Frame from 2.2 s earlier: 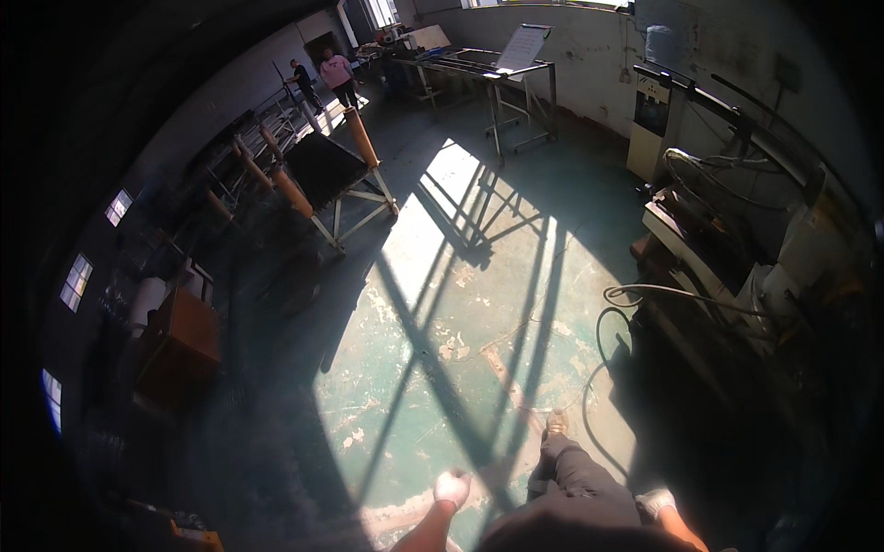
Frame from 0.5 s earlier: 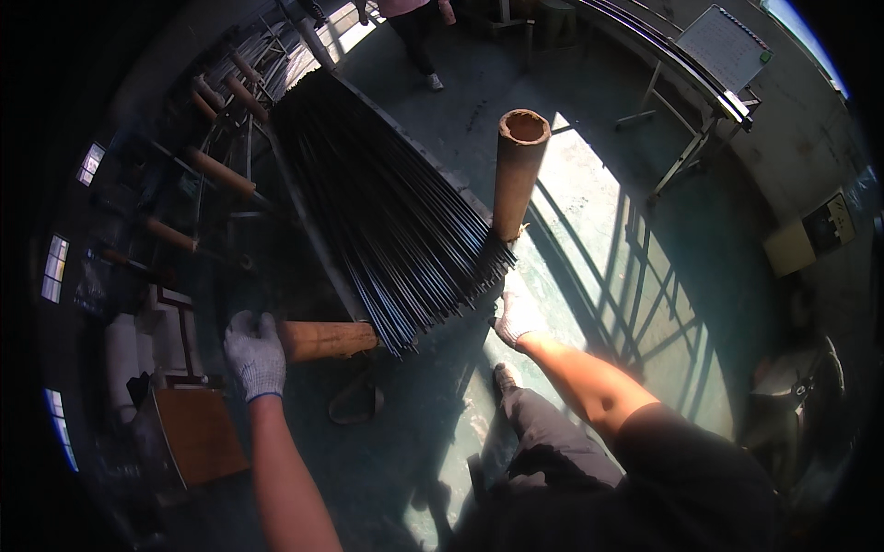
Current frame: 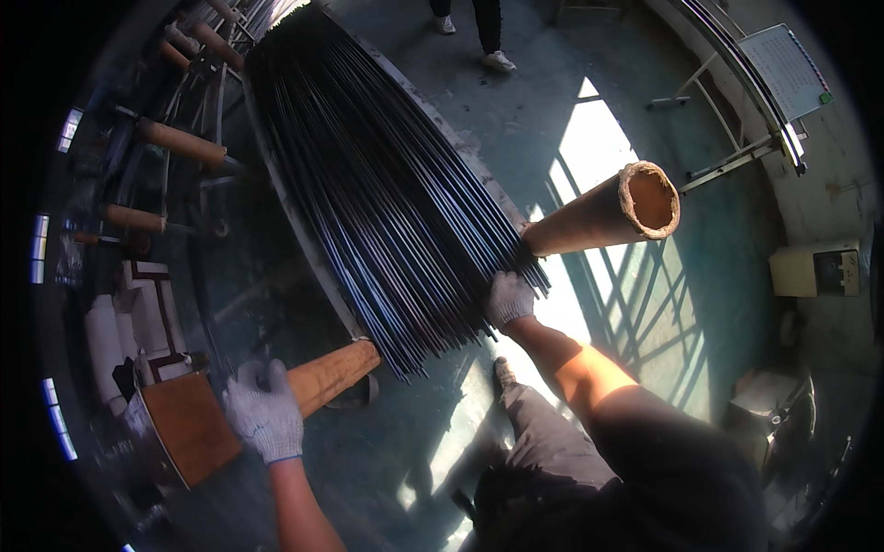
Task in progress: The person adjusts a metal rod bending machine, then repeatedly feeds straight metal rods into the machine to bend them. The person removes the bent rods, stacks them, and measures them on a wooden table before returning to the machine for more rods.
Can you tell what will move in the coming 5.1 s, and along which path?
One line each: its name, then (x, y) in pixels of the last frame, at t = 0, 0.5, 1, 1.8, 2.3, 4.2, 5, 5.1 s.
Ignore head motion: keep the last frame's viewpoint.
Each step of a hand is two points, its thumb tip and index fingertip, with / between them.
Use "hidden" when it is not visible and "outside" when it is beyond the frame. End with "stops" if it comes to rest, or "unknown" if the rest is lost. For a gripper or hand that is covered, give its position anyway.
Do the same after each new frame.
bundle of dark metal rods: hidden (418, 176) (422, 171) (523, 398) outside outside outside outside
left hand: (275, 365)/(263, 371) (287, 371)/(274, 379) (289, 371)/(275, 377) (532, 394)/(542, 398) (644, 536)/(645, 535) (769, 528)/(772, 521) stops
right hand: (492, 290)/(501, 279) (493, 292)/(504, 288) (489, 276)/(496, 297) outside outside outside outside outside

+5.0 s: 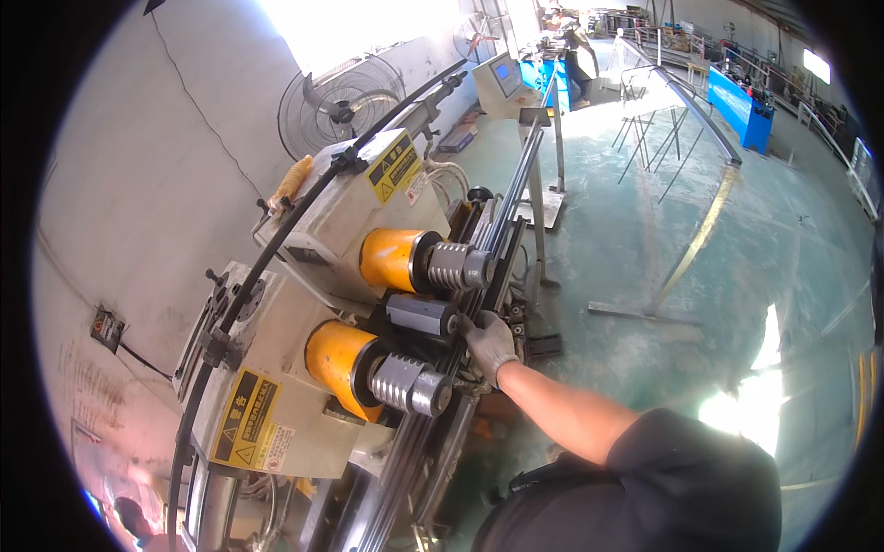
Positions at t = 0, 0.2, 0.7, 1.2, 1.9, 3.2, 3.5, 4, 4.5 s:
bundle of dark metal rods: (453, 353) (452, 358) (440, 359) (441, 357) (441, 356) (450, 377) (347, 538) (326, 532) (442, 343)
left hand: (356, 550)/(340, 546) (356, 551)/(338, 547) (357, 550)/(333, 546) (349, 545)/(350, 536) outside outside outside outside outside
right hand: (462, 314)/(466, 320) (453, 321)/(452, 323) (448, 320)/(444, 325) (450, 317)/(450, 327) (447, 320)/(449, 333) (585, 422)/(592, 427) (574, 436)/(580, 434) (554, 456)/(564, 447) (550, 426)/(559, 416)

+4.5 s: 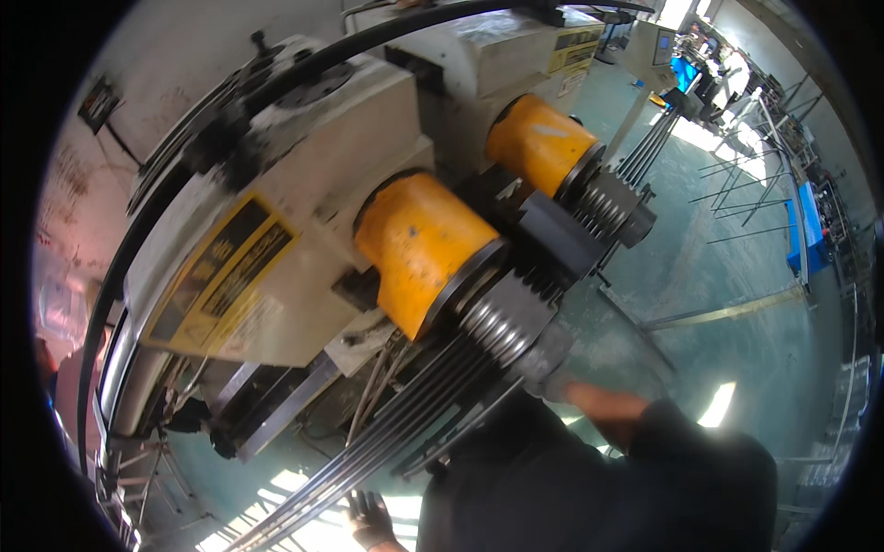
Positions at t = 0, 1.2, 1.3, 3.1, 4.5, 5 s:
bundle of dark metal rods: (546, 283) (546, 283) (558, 244) (587, 296) (585, 272) (521, 280)
left hand: (361, 493)/(347, 483) (379, 417)/(360, 404) (386, 404)/(361, 390) unknown
right hand: (531, 388)/(541, 382) (646, 172)/(649, 155) (624, 160)/(629, 138) unknown

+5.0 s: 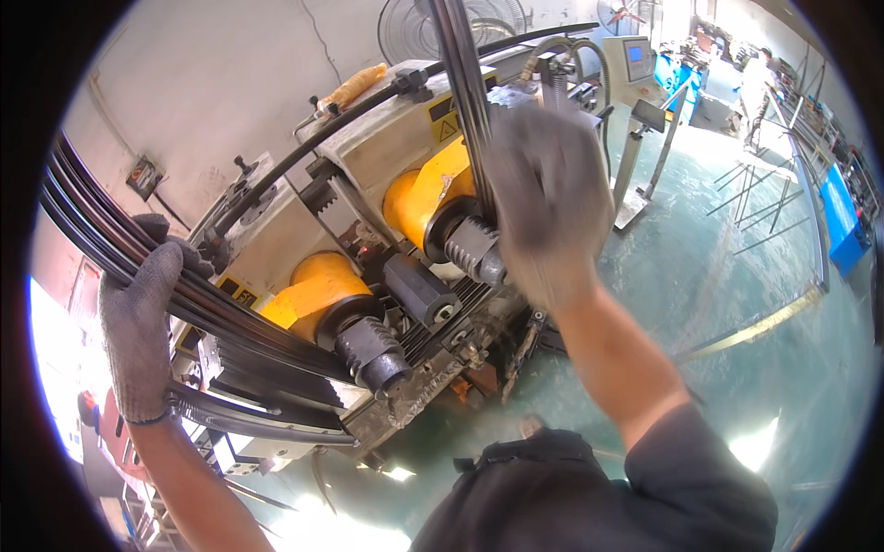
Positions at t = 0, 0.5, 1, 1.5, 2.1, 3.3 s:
bundle of dark metal rods: (439, 326) (430, 336) (426, 346) (601, 392) (826, 323) hidden
left hand: (170, 245)/(166, 227) (165, 260)/(158, 243) (157, 274)/(153, 262) outside/(277, 525) (646, 449)/(652, 440) outside
right hand: (486, 154)/(514, 123) (467, 299)/(464, 300) (444, 295)/(446, 291) (638, 348)/(630, 360) (836, 278)/(836, 277) (653, 458)/(648, 453)

